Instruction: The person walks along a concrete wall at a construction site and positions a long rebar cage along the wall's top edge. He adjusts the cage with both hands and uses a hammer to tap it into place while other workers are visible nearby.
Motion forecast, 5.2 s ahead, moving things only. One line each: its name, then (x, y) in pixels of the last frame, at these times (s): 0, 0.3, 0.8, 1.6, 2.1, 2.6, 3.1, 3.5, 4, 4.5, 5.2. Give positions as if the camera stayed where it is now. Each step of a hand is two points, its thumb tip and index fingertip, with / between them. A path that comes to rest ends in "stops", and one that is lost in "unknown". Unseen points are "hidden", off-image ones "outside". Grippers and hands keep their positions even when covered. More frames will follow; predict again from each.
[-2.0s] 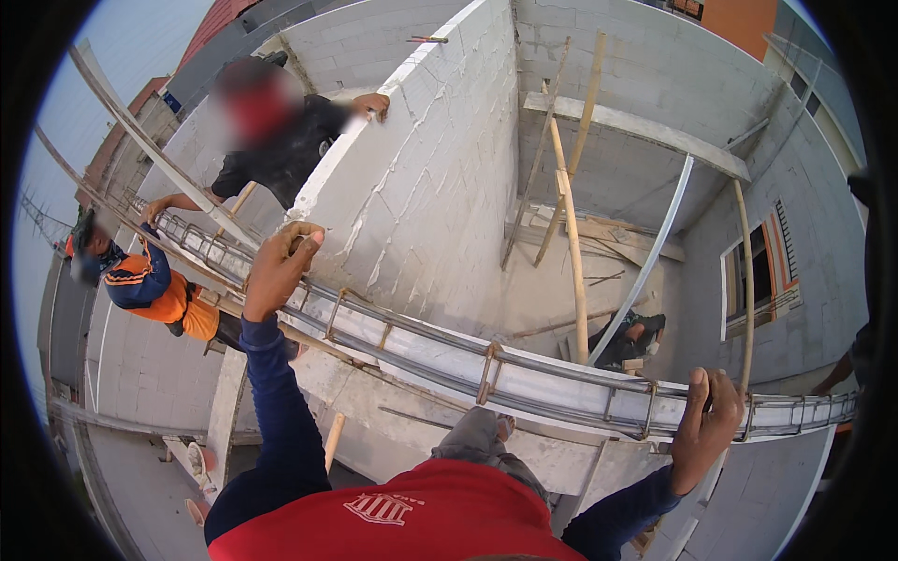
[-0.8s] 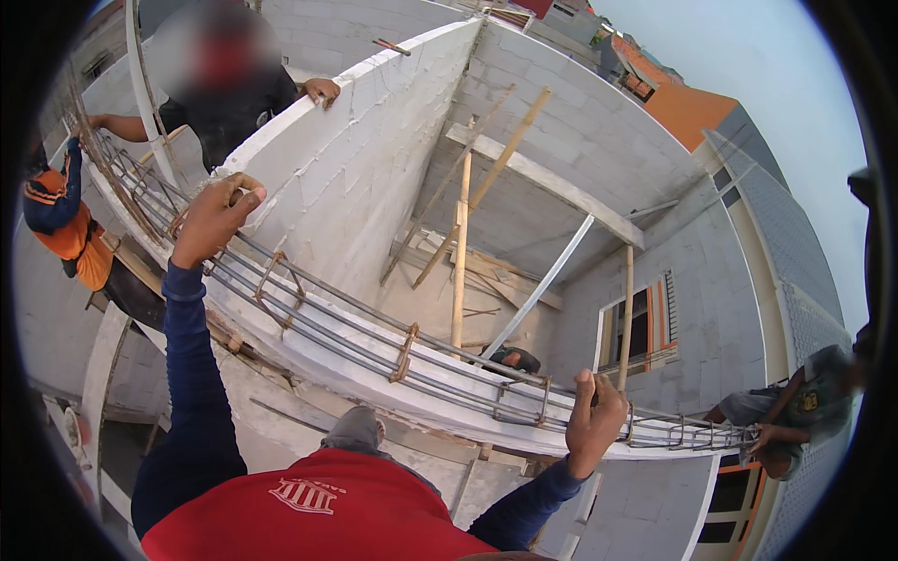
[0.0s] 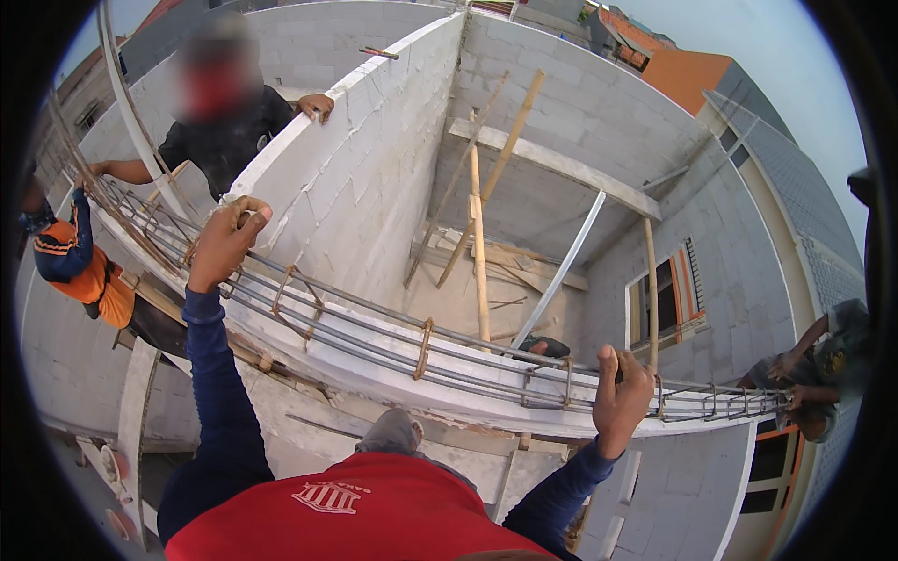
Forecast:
left hand: (265, 211)/(261, 217) (266, 211)/(262, 217) (264, 209)/(261, 215) (263, 212)/(261, 218) (267, 211)/(262, 218) (269, 209)/(264, 217) (269, 210)/(265, 213) (272, 222)/(272, 178) (271, 221)/(272, 178) (269, 221)/(269, 181) (268, 216)/(272, 194)

